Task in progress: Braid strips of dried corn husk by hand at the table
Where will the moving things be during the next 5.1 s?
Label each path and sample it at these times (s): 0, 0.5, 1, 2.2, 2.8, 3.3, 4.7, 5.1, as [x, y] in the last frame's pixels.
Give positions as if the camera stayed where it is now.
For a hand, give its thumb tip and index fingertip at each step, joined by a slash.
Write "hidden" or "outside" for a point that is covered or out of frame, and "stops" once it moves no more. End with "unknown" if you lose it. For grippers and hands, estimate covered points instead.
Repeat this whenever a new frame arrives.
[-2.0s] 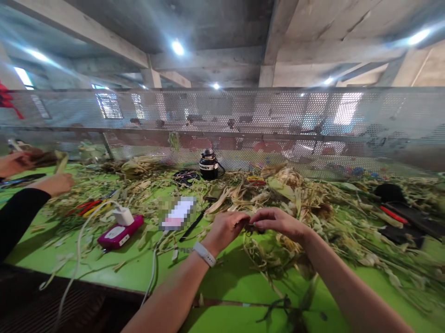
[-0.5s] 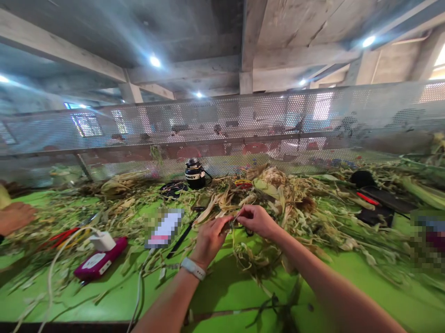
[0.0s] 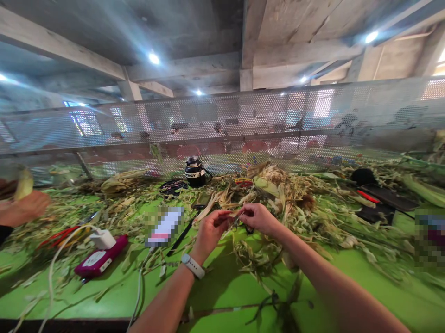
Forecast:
left hand: [232, 220]/[231, 214] [233, 222]/[233, 217] [225, 220]/[230, 215] [223, 221]/[227, 216] [226, 221]/[229, 216] [224, 212]/[224, 215] [233, 221]/[229, 223] [239, 228]/[237, 230]
right hand: [239, 219]/[237, 221] [238, 219]/[236, 221] [236, 221]/[234, 225] [239, 213]/[236, 213] [238, 214]/[237, 218] [245, 207]/[247, 211] [235, 220]/[238, 223] [234, 219]/[235, 223]

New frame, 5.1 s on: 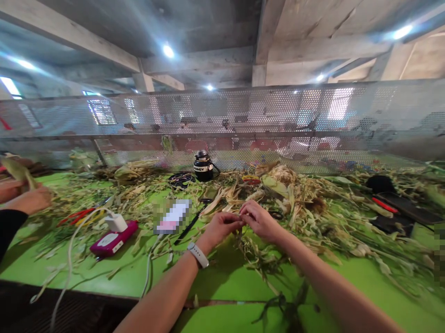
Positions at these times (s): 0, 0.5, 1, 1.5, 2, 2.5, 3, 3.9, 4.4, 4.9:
left hand: [247, 225]/[244, 226] [243, 221]/[244, 220] [241, 216]/[242, 216] [242, 215]/[242, 219] [239, 219]/[243, 215] [237, 219]/[239, 204] [234, 220]/[241, 208] [239, 217]/[238, 221] [237, 214]/[240, 216] [238, 218]/[240, 218]
right hand: [242, 216]/[243, 220] [248, 224]/[240, 222] [241, 218]/[245, 217] [238, 220]/[245, 213] [238, 222]/[239, 221] [237, 222]/[242, 224] [238, 222]/[244, 225] [240, 220]/[246, 222] stops

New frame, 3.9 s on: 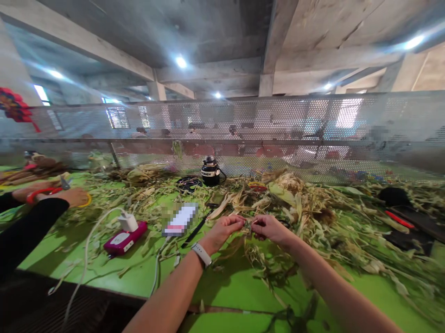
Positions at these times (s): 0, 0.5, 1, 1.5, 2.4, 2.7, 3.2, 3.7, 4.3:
thin twisted corn husk strips: [248, 225] [247, 226] [248, 224] [247, 224] [248, 224] [250, 226] [246, 221] [246, 212] [250, 220]
left hand: [246, 224]/[245, 228] [244, 221]/[247, 222] [244, 225]/[246, 225] [245, 226]/[247, 227] [245, 227]/[245, 225] [250, 232]/[247, 227] [242, 221]/[238, 220] [236, 216]/[231, 215] [244, 223]/[244, 216]
right hand: [246, 227]/[253, 230] [248, 224]/[253, 229] [247, 225]/[253, 229] [247, 226]/[253, 230] [249, 222]/[254, 227] [249, 224]/[252, 227] [249, 217]/[255, 224] [261, 210]/[265, 213] [256, 210]/[258, 217]

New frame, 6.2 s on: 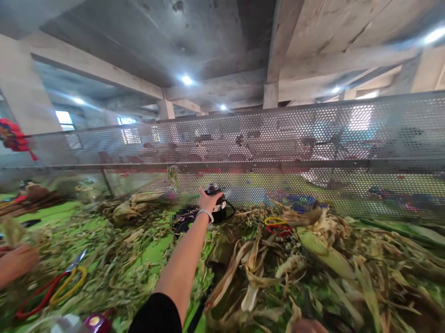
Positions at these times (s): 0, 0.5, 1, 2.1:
black and white water bottle: [215, 203] [210, 200] outside hidden
left hand: [222, 193]/[204, 187] [219, 189]/[203, 181] outside/[204, 279] unknown

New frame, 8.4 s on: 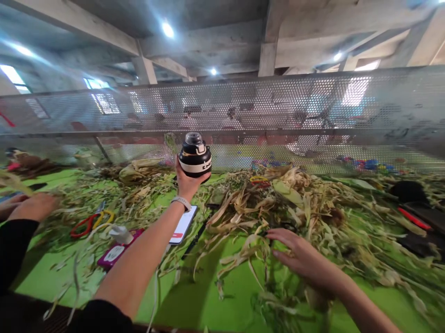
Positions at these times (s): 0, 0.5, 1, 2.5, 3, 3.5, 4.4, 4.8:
black and white water bottle: [195, 159] [202, 161] hidden [206, 173] stops
wide pale corn husk piece: hidden hidden hidden [264, 216] [279, 231] [267, 224] [261, 215] [252, 216]
left hand: [209, 176]/[179, 155] [212, 170]/[192, 160] unknown
right hand: [273, 255]/[264, 240] [276, 261]/[264, 241] [280, 240]/[274, 231] [270, 219]/[269, 221] [269, 222]/[269, 226] [278, 216]/[281, 228] [271, 229]/[263, 224] [269, 232]/[264, 231]

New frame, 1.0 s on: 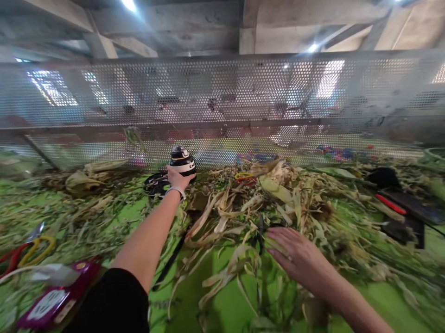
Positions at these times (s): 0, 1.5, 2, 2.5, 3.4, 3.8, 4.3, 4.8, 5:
wide pale corn husk piece: hidden [252, 224] [270, 242] [256, 235] [248, 225] [237, 227] [248, 237] [245, 231] [240, 227]
right hand: [272, 249]/[264, 238] [259, 228]/[258, 229] [259, 234]/[259, 236] [268, 224]/[273, 237] [262, 241]/[251, 236] [259, 246]/[254, 245] [263, 236]/[254, 233] [252, 247]/[250, 247] [251, 246]/[249, 246]

